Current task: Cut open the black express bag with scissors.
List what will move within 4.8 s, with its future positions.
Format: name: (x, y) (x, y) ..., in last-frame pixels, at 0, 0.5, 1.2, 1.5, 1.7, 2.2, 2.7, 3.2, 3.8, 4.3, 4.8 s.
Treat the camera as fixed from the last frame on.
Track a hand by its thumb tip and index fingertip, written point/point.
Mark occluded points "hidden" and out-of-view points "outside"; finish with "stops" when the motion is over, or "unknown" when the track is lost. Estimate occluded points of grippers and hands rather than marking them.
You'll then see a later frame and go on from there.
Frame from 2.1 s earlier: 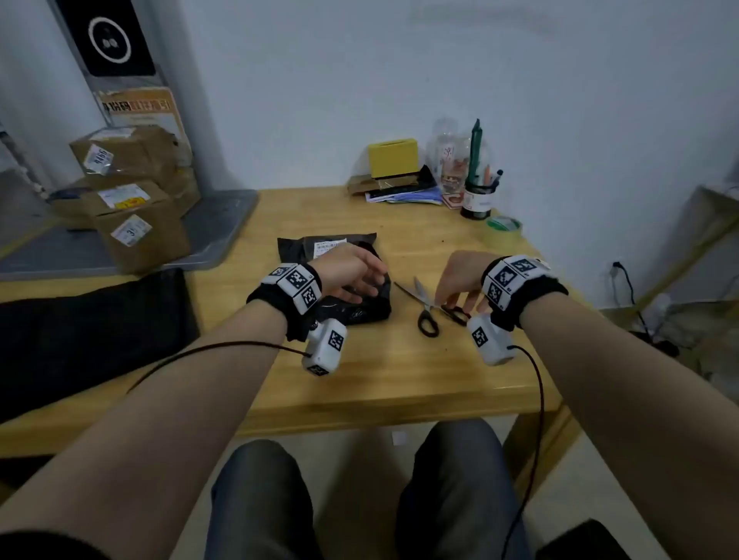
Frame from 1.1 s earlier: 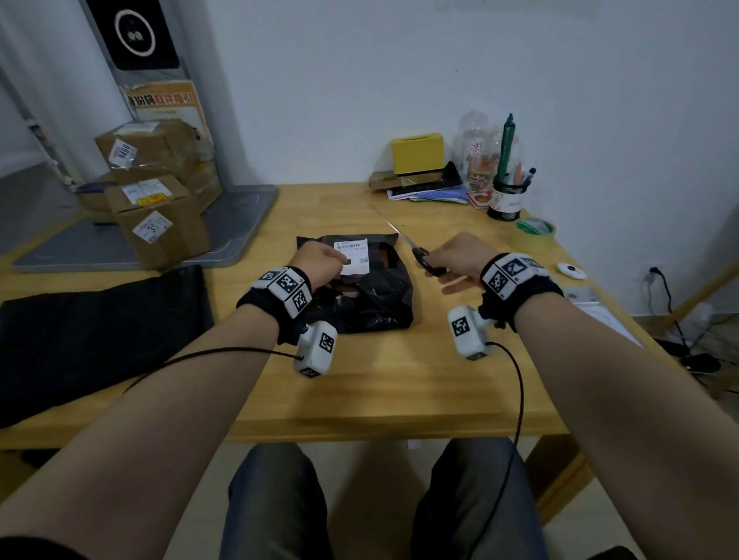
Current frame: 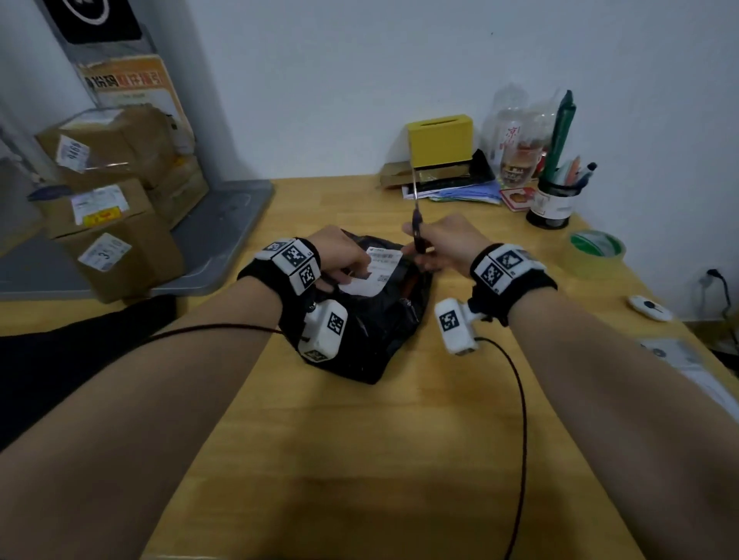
black express bag: (372, 303) (363, 300) (390, 293) (378, 297) (388, 289) (388, 289) (391, 298) (388, 308) (386, 303) (384, 306) (381, 308)
black-handled scissors: (417, 223) (378, 236) (426, 233) (380, 260) (387, 274) (393, 275) (394, 330) (400, 400) (363, 380) (364, 379) (361, 374)
left hand: (371, 265)/(368, 267) (340, 283)/(329, 285) (328, 278)/(332, 282) (339, 318)/(326, 323) (353, 314)/(326, 314) (335, 330)/(332, 335) (345, 335)/(338, 350) (342, 346)/(341, 366) (336, 350)/(338, 365) (341, 356)/(345, 362) (337, 359)/(342, 366)
right hand: (403, 226)/(410, 241) (382, 257)/(408, 261) (416, 245)/(431, 270) (372, 275)/(377, 285) (379, 292)/(385, 300) (380, 290)/(386, 297) (381, 324)/(400, 366) (385, 397)/(409, 446) (344, 364)/(364, 420) (345, 366)/(365, 415) (346, 359)/(365, 409)

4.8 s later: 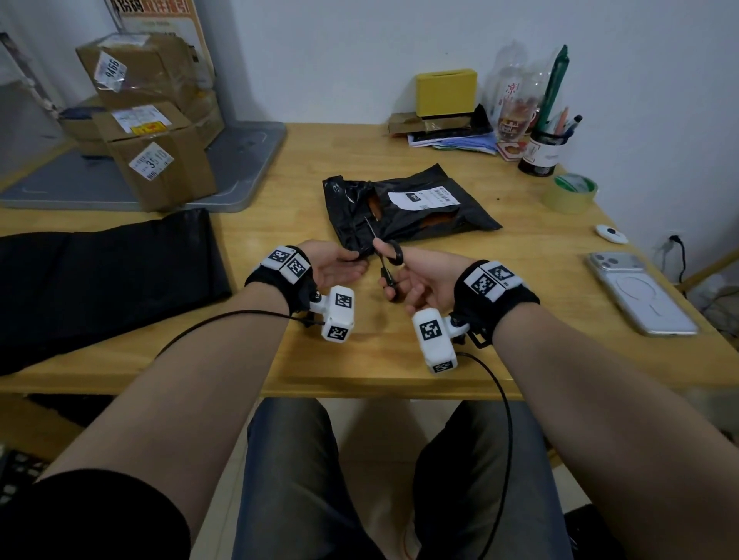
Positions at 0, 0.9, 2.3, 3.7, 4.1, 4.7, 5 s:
black express bag: (401, 209) (399, 211) (391, 218) (390, 215) (388, 218) stops
black-handled scissors: (383, 259) (379, 252) (371, 249) (367, 245) (363, 244) (359, 241) (368, 234)
left hand: (358, 257)/(362, 263) (357, 263)/(360, 268) (355, 270)/(356, 276) (355, 251)/(351, 240) (359, 261)/(356, 243) (351, 258)/(348, 243) (352, 261)/(349, 248)
right hand: (372, 244)/(385, 286) (373, 240)/(384, 280) (357, 235)/(374, 266) (361, 234)/(375, 265) (355, 230)/(367, 267) (347, 222)/(363, 261) (361, 220)/(376, 256)

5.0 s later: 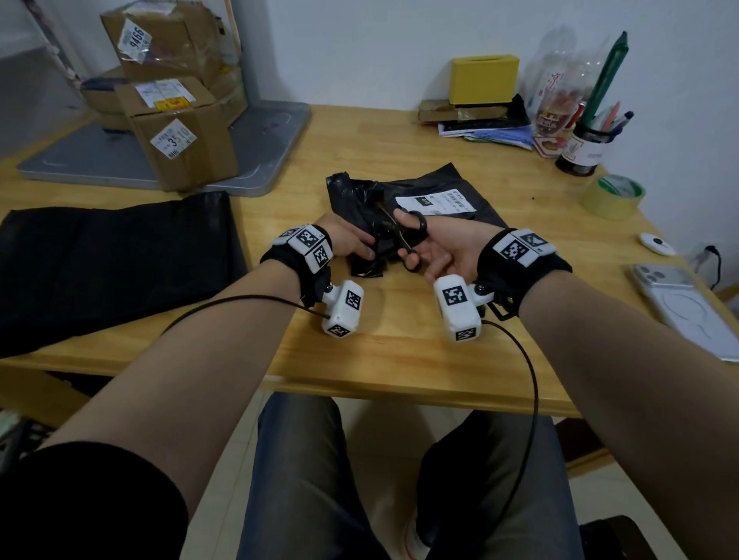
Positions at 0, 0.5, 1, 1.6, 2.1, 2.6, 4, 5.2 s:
black-handled scissors: (398, 231) (405, 246) (407, 252) (400, 236) (406, 250) (390, 246) (375, 236) (375, 229)
left hand: (376, 257)/(374, 243) (358, 261)/(357, 248) (365, 250)/(366, 234) (351, 215)/(359, 211) (355, 222)/(351, 224) (348, 235)/(355, 228) (347, 240)/(356, 223) (337, 240)/(353, 224)
right hand: (392, 215)/(405, 255) (396, 230)/(416, 278) (399, 241)/(421, 287) (395, 223)/(407, 273) (398, 236)/(410, 284) (381, 231)/(394, 278) (365, 219)/(376, 257) (367, 214)/(381, 245)

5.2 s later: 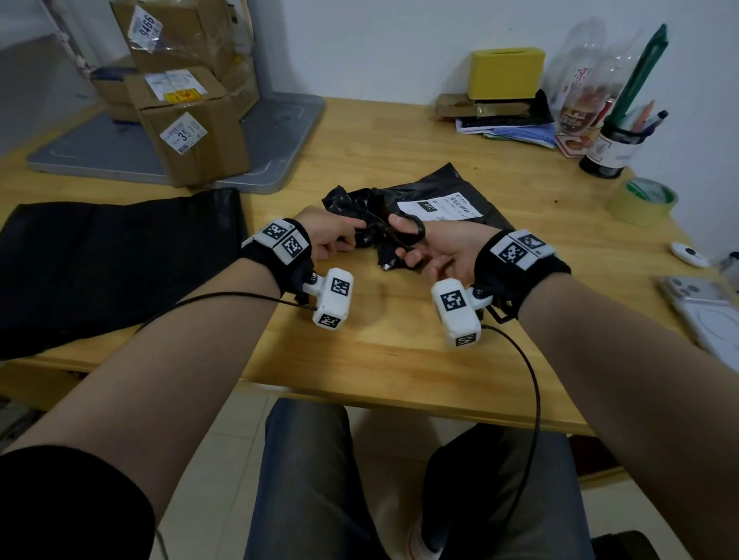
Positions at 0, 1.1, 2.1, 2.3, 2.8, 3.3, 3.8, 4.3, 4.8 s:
black express bag: (420, 210) (432, 209) (449, 205) (448, 204) (448, 204) (443, 198) (441, 202) (437, 202) (425, 193)
black-handled scissors: (393, 233) (400, 226) (421, 220) (421, 221) (423, 219) (404, 210) (402, 215) (397, 216) (391, 211)
left hand: (351, 243)/(368, 226) (372, 237)/(387, 219) (363, 211)/(372, 192) (370, 212)/(375, 201) (381, 192)/(370, 207) (375, 214)/(375, 205) (370, 220)/(374, 211) (366, 219)/(369, 209) (370, 228)/(374, 217)
right hand: (384, 218)/(398, 250) (392, 209)/(406, 237) (417, 202)/(427, 254) (416, 201)/(426, 254) (419, 201)/(427, 253) (395, 194)/(408, 242) (394, 199)/(406, 234) (382, 199)/(396, 230) (375, 197)/(391, 233)

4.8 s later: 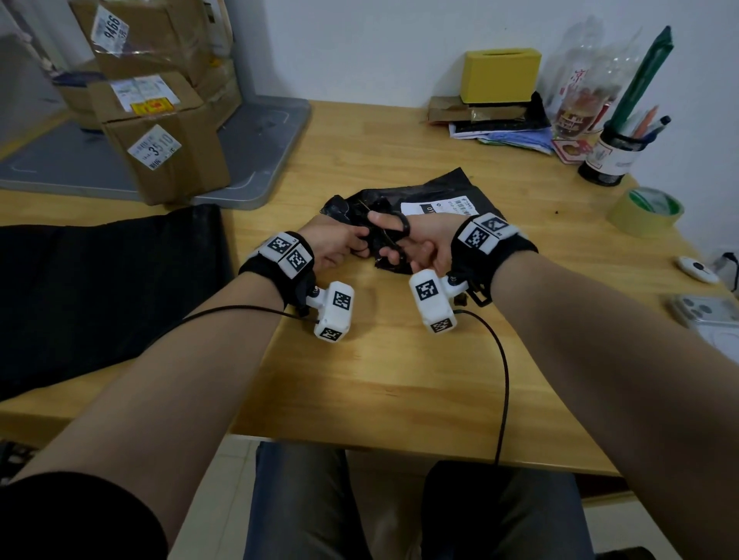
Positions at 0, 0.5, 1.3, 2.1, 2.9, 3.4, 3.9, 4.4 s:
black express bag: (420, 209) (417, 210) (418, 215) (411, 217) (397, 204) (399, 213) (392, 210) (383, 205)
black-handled scissors: (385, 232) (382, 235) (405, 238) (398, 249) (371, 236) (369, 238) (361, 235) (351, 234)
left hand: (362, 247)/(366, 234) (335, 246)/(337, 236) (361, 234)/(362, 225) (332, 222)/(333, 216) (336, 247)/(340, 241) (335, 253)/(340, 244) (336, 255)/(342, 246) (341, 259)/(348, 248)
right hand: (367, 216)/(385, 255) (374, 228)/(398, 254) (390, 235)/(423, 280) (391, 232)/(412, 289) (355, 216)/(386, 258) (357, 223)/(385, 257) (346, 222)/(377, 255) (336, 226)/(370, 263)

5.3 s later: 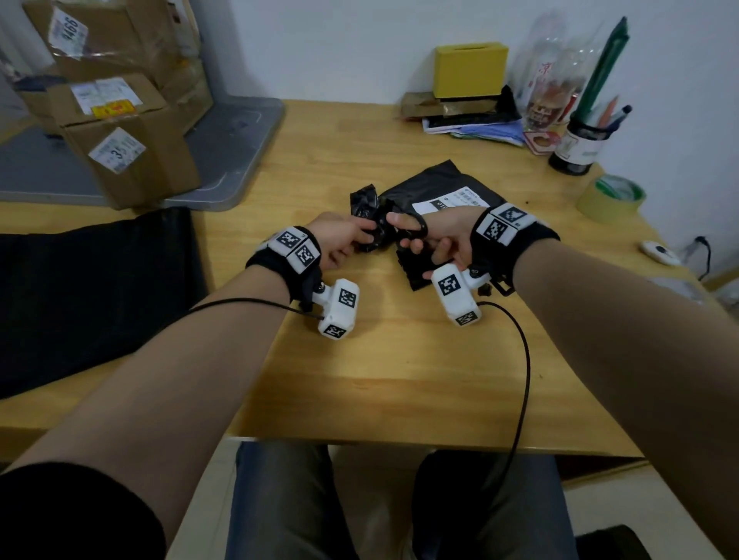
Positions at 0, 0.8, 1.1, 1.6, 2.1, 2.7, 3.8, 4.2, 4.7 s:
black express bag: (435, 208) (449, 214) (448, 214) (442, 220) (428, 216) (426, 217) (414, 208) (414, 204) (419, 223)
black-handled scissors: (395, 227) (405, 239) (408, 240) (410, 244) (394, 236) (386, 236) (373, 232) (373, 222) (403, 200)
left hand: (369, 239)/(376, 226) (369, 219)/(368, 216) (378, 214)/(359, 226) (367, 236)/(363, 238) (354, 222)/(349, 234) (366, 244)/(359, 233) (357, 244)/(354, 228) (371, 261)/(369, 253) (358, 231)/(353, 219)
right hand: (383, 217)/(406, 247) (392, 219)/(420, 268) (392, 222)/(419, 273) (401, 228)/(429, 284) (382, 221)/(413, 273) (375, 223)/(406, 274) (359, 218)/(391, 265) (358, 212)/(385, 239) (393, 201)/(400, 223)

